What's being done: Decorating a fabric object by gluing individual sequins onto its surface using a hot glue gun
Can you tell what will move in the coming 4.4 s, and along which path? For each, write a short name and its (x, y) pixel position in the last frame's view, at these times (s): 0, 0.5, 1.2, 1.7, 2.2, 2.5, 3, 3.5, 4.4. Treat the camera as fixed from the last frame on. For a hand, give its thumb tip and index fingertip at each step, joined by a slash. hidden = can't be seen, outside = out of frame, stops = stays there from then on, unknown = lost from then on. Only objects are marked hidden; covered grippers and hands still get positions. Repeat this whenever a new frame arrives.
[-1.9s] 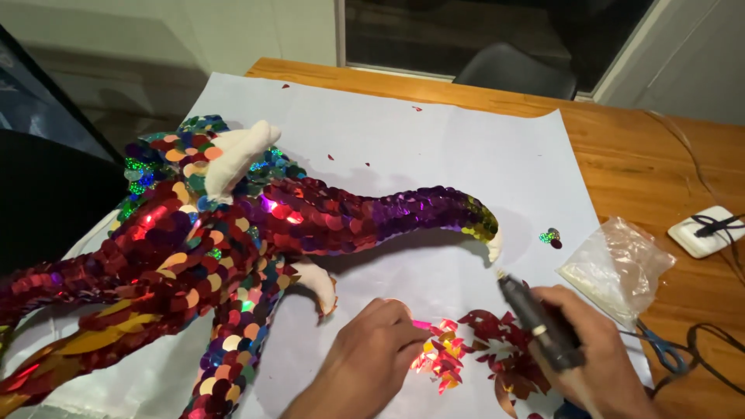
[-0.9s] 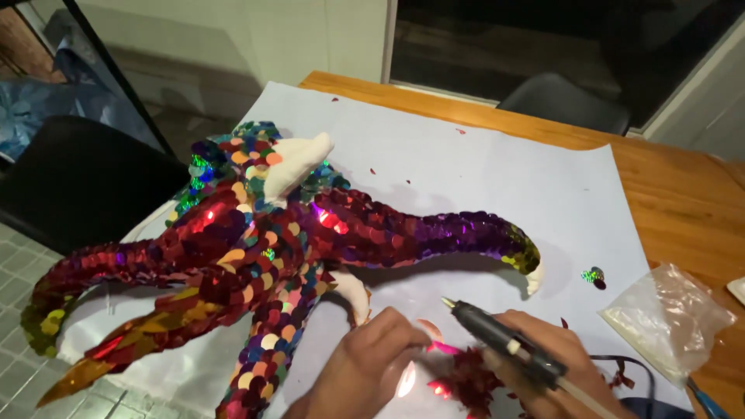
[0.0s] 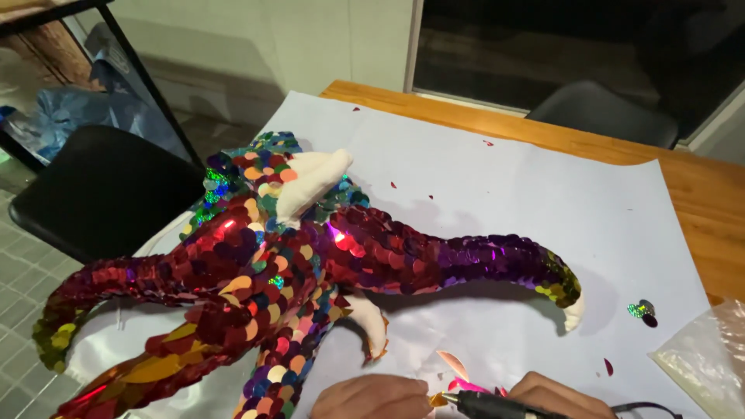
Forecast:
black hot glue gun: (501, 409) outside outside (505, 418) (518, 365) (522, 371) (528, 370) stops
small gold sequin: (438, 400) (437, 401) (440, 402) (433, 389) (428, 379) (417, 376) (396, 360) (387, 351) (404, 369)
left hand: outside/(437, 410) outside/(432, 415) (433, 410)/(437, 411) (416, 403)/(426, 401) (428, 383)/(418, 389) (419, 380)/(410, 384) (395, 369)/(398, 376) (388, 360)/(392, 368) (400, 382)/(401, 375)
right hand: (504, 403)/outside outside (509, 410)/outside (522, 412)/(504, 405) (574, 396)/(529, 341) (574, 414)/(535, 334) (401, 376)/(398, 369) (391, 358)/(396, 359) (411, 378)/(415, 391)

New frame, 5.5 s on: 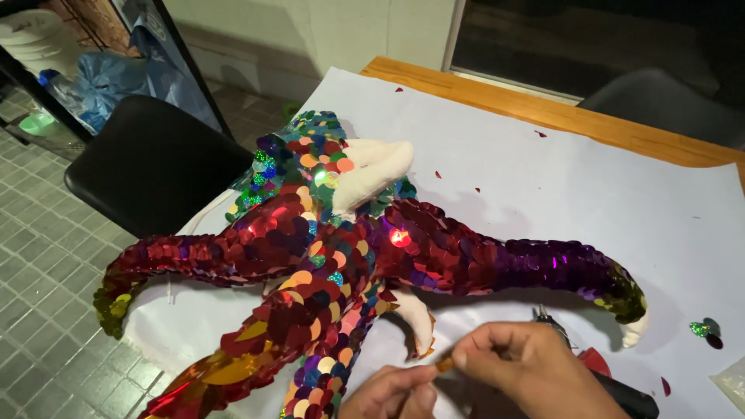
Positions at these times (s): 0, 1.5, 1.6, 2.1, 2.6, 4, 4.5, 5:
small gold sequin: (445, 364) (396, 285) (396, 283) (393, 282) (391, 287) (389, 289) hidden hidden
left hand: (430, 392)/(437, 374) (422, 367)/(420, 370) (411, 358)/(421, 369) (413, 356)/(416, 369) (406, 355)/(415, 364) (404, 352)/(414, 352) (404, 353)/(417, 347) (401, 356)/(412, 359)
right hand: (452, 353)/(458, 369) (405, 270)/(396, 277) (402, 271)/(395, 278) (401, 271)/(401, 283) (398, 276)/(404, 294) (389, 288)/(398, 302) (382, 289)/(388, 298) (381, 296)/(384, 299)

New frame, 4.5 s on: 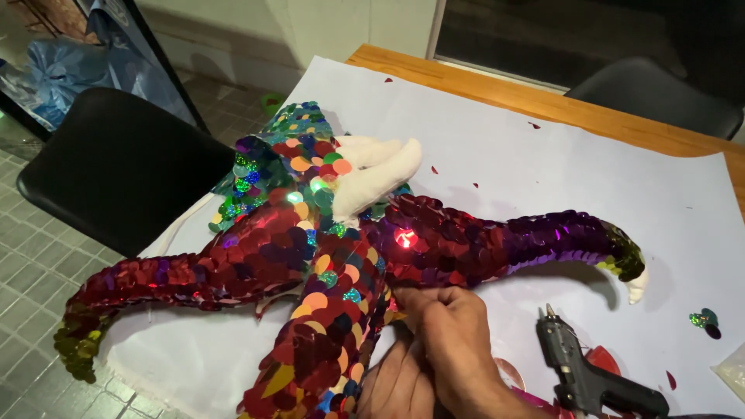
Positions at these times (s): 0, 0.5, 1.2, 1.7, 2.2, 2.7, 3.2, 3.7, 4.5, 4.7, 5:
black hot glue gun: (577, 371) (577, 371) (577, 371) (579, 372) (640, 397) (722, 357) (700, 374) outside outside outside outside
sequin-covered fabric figure: (335, 251) (335, 252) (340, 256) (350, 259) stops
left hand: (418, 361)/(429, 354) (414, 365)/(424, 365) (466, 413)/(434, 386) outside outside outside outside outside outside outside outside
right hand: (390, 294)/(397, 304) (388, 300)/(391, 303) (471, 343)/(466, 338) (618, 393)/(603, 347) outside/(633, 368) (697, 396)/(698, 369) (678, 394)/(682, 362) outside outside stops

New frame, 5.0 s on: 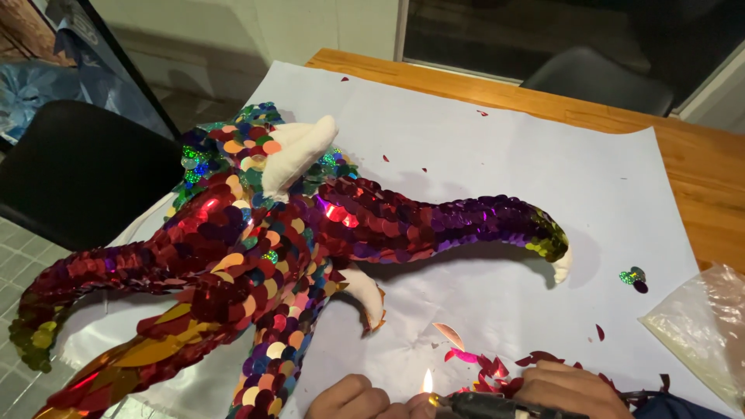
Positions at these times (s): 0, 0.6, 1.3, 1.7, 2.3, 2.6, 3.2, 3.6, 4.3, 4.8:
black hot glue gun: (503, 409) (526, 346) (486, 337) stops
small gold sequin: (434, 399) (430, 372) (419, 377) (414, 369) (336, 286) (340, 281) stops
left hand: (431, 397)/(423, 405) (426, 390)/(424, 380) (408, 373)/(407, 372) (396, 367)/(397, 360) (358, 349)/(374, 334) (389, 375)/(380, 329) (397, 378)/(377, 325) (396, 379)/(379, 341) (376, 365)/(376, 327) (370, 357)/(375, 330)
right hand: (528, 399)/(512, 411) (549, 377)/(524, 317) (437, 379)/(437, 369) (430, 353)/(441, 378) (351, 292)/(346, 295) (357, 288)/(347, 286) (358, 286)/(346, 289) (359, 288)/(348, 289) (342, 281)/(342, 295) (352, 280)/(350, 292)

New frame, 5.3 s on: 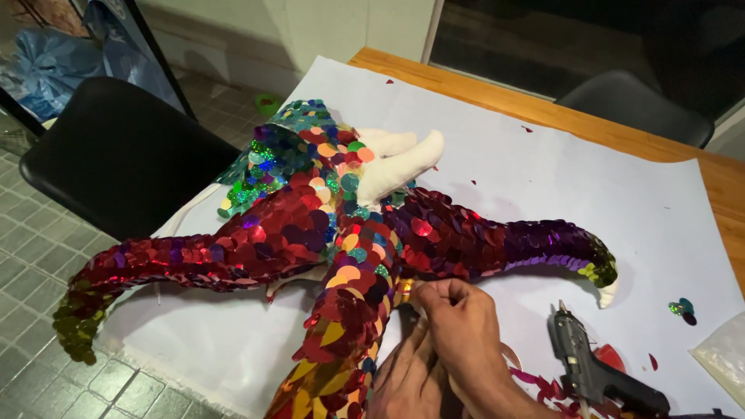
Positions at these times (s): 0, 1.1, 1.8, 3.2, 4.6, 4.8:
black hot glue gun: (584, 365) (584, 365) (594, 373) (716, 399) outside outside
sequin-covered fabric figure: (356, 232) (362, 232) (375, 242) stops
small red sequin: hidden hidden hidden (592, 390) (576, 418) outside
left hand: (447, 368)/(456, 336) (441, 367)/(456, 345) (505, 416)/(495, 398) (578, 393)/(582, 396) outside outside
right hand: (418, 287)/(420, 305) (420, 290)/(434, 313) (628, 402)/(591, 329) (671, 386)/(644, 357) outside outside

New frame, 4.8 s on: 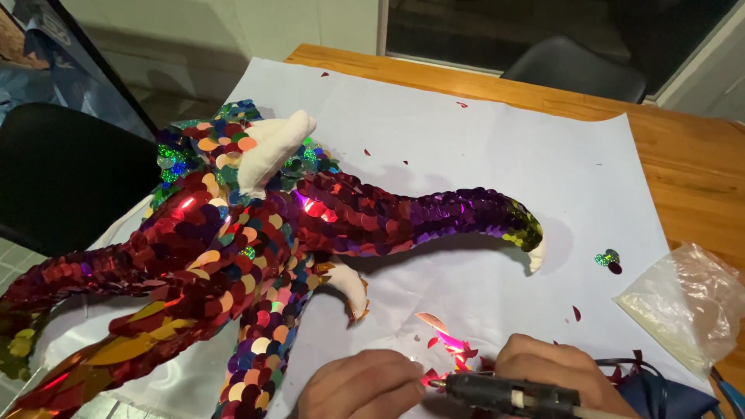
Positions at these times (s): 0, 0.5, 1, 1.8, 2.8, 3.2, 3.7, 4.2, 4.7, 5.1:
black hot glue gun: (510, 395) (506, 394) (508, 387) (504, 329) stops
sequin-covered fabric figure: (250, 227) (250, 227) (250, 227) (250, 227) (263, 220) (272, 221) stops
small red sequin: (428, 378) (430, 379) (426, 374) (412, 361) (329, 274) (321, 276) (328, 278) (329, 277) (333, 278) (326, 278)
left hand: (410, 396)/(423, 389) (424, 376)/(424, 384) (422, 369)/(422, 378) (408, 364)/(402, 362) (402, 386)/(371, 332) (386, 403)/(375, 325) (385, 407)/(374, 331) (383, 409)/(372, 333) (383, 409)/(373, 332) (381, 411)/(367, 310)
right hand: (499, 392)/(495, 400) (485, 407)/(504, 405) (487, 402)/(513, 397) (463, 364)/(466, 340) (337, 271)/(332, 282) (328, 271)/(328, 278) (338, 272)/(339, 276) (342, 272)/(342, 278) (348, 276)/(343, 284) (334, 277)/(332, 284)

